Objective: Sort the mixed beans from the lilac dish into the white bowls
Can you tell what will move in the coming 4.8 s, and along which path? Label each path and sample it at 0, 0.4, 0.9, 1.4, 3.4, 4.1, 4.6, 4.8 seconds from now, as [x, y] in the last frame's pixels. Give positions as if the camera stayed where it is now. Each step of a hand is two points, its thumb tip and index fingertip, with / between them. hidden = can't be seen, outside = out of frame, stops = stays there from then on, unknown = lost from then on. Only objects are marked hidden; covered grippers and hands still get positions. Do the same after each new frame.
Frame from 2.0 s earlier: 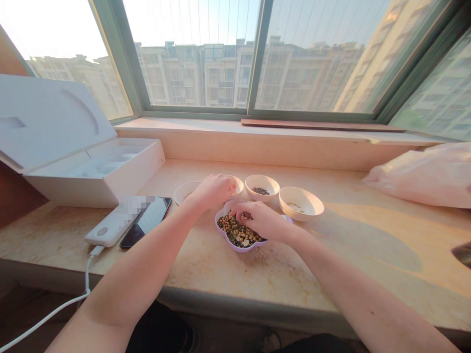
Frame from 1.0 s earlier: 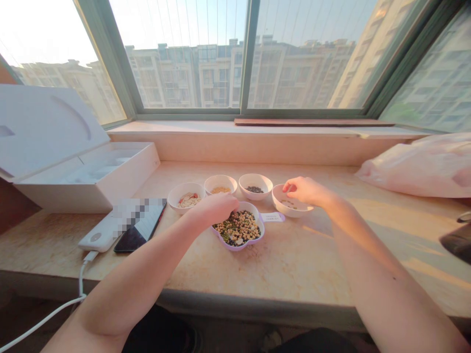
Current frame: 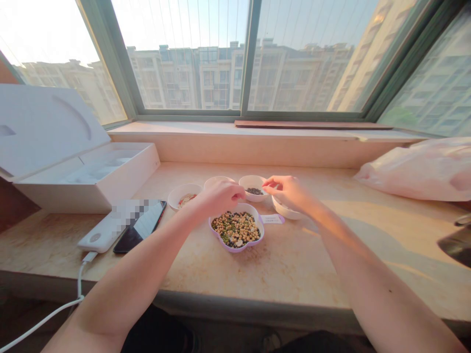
small dark bean: [242, 197] [244, 191] [251, 191] [256, 186] hidden hidden hidden hidden
left hand: [233, 199]/[240, 205] [245, 194]/[249, 194] [244, 205]/[246, 204] [238, 228]/[243, 238] [217, 191]/[219, 195] [224, 193]/[225, 196] [219, 191]/[222, 196] [228, 195]/[231, 200]
right hand: [265, 189]/[263, 191] [243, 192]/[245, 204] [249, 190]/[252, 196] [257, 187]/[255, 188] unknown

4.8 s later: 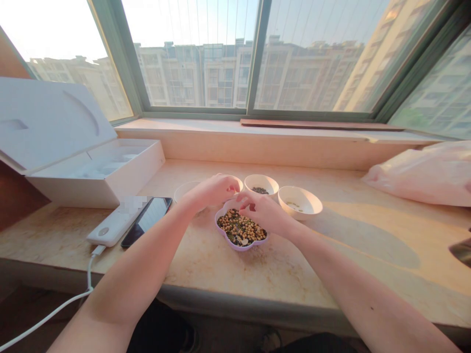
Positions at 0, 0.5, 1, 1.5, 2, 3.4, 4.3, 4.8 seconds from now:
left hand: [233, 194]/[236, 199] [232, 194]/[228, 200] [233, 195]/[228, 202] [235, 197]/[235, 205] [236, 198]/[232, 207] [245, 205]/[234, 213] [218, 190]/[218, 192] [218, 184]/[217, 190]
right hand: [242, 212]/[236, 206] [247, 221]/[237, 226] [244, 226]/[237, 231] [248, 224]/[243, 225] unknown

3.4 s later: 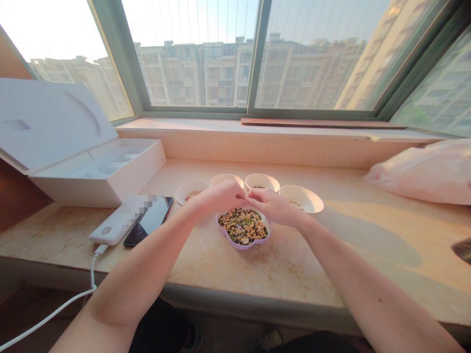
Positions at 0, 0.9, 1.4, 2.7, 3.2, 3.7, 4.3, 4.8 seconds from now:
left hand: [246, 204]/[235, 212] [219, 189]/[219, 191] [219, 183]/[218, 189] [251, 184]/[251, 189] [226, 183]/[224, 189] [229, 186]/[229, 190] [230, 189]/[230, 193] [230, 185]/[229, 191]
right hand: [246, 200]/[249, 208] [244, 230]/[247, 234] [245, 224]/[242, 229] [251, 182]/[253, 196] [246, 208]/[235, 213] [233, 220]/[229, 221] [236, 218]/[231, 222] [236, 209]/[238, 216]

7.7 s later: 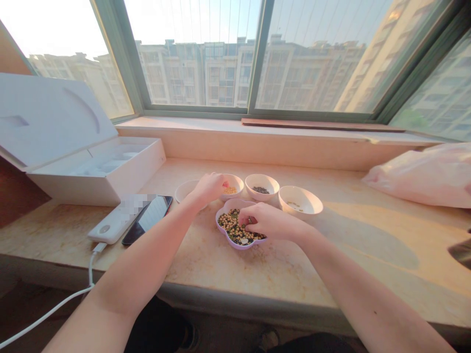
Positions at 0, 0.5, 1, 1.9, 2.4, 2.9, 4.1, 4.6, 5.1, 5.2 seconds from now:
pale flat bean: hidden [244, 218] [279, 188] hidden hidden hidden hidden hidden hidden hidden
small yellow bean: hidden hidden hidden [241, 220] [234, 183] hidden hidden hidden hidden hidden
small yellow bean: hidden hidden hidden hidden hidden hidden hidden hidden [243, 212] [243, 202]

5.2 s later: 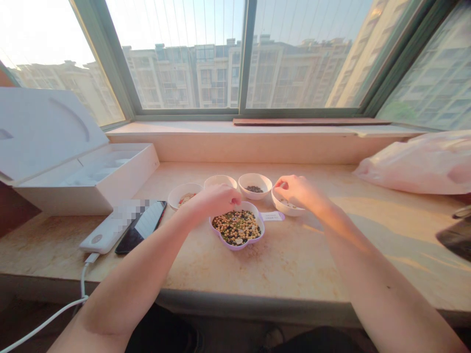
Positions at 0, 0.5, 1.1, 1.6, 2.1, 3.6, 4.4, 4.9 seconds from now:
small yellow bean: [238, 202] [220, 185] hidden hidden hidden hidden hidden hidden
pale flat bean: hidden hidden hidden [237, 220] [248, 195] [282, 189] hidden hidden
small yellow bean: hidden hidden hidden hidden hidden [240, 211] [221, 184] hidden
left hand: [230, 203]/[235, 210] [218, 187]/[220, 189] [226, 191]/[221, 194] [224, 190]/[223, 193] [225, 185]/[230, 186] [229, 213]/[237, 220] [220, 188]/[223, 190] [225, 189]/[226, 191]
right hand: [278, 190]/[275, 191] [249, 213]/[244, 217] [241, 225]/[238, 226] [245, 223]/[233, 227] [254, 198]/[249, 200] [287, 194]/[282, 195] [242, 224]/[236, 225] [239, 226]/[226, 223]

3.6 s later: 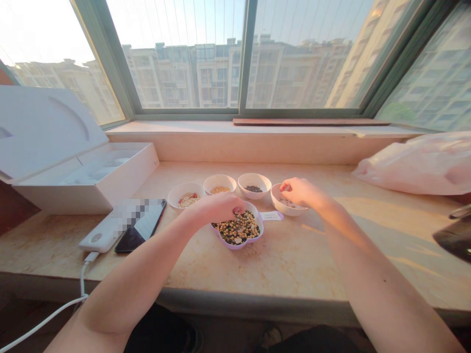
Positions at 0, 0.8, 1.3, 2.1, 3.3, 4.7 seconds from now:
small yellow bean: [239, 211] [220, 184] hidden hidden hidden hidden
pale flat bean: hidden hidden hidden [232, 216] [279, 186] hidden
small yellow bean: hidden hidden hidden hidden [236, 218] [223, 183]
left hand: [229, 212]/[236, 220] [219, 188]/[222, 190] [224, 189]/[226, 191] [224, 192]/[227, 195] [227, 217]/[232, 225] [220, 188]/[222, 192]
right hand: [286, 194]/[281, 195] [241, 223]/[235, 224] [239, 225]/[226, 223] [236, 220]/[228, 223] [285, 193]/[278, 191] [241, 229]/[236, 231]

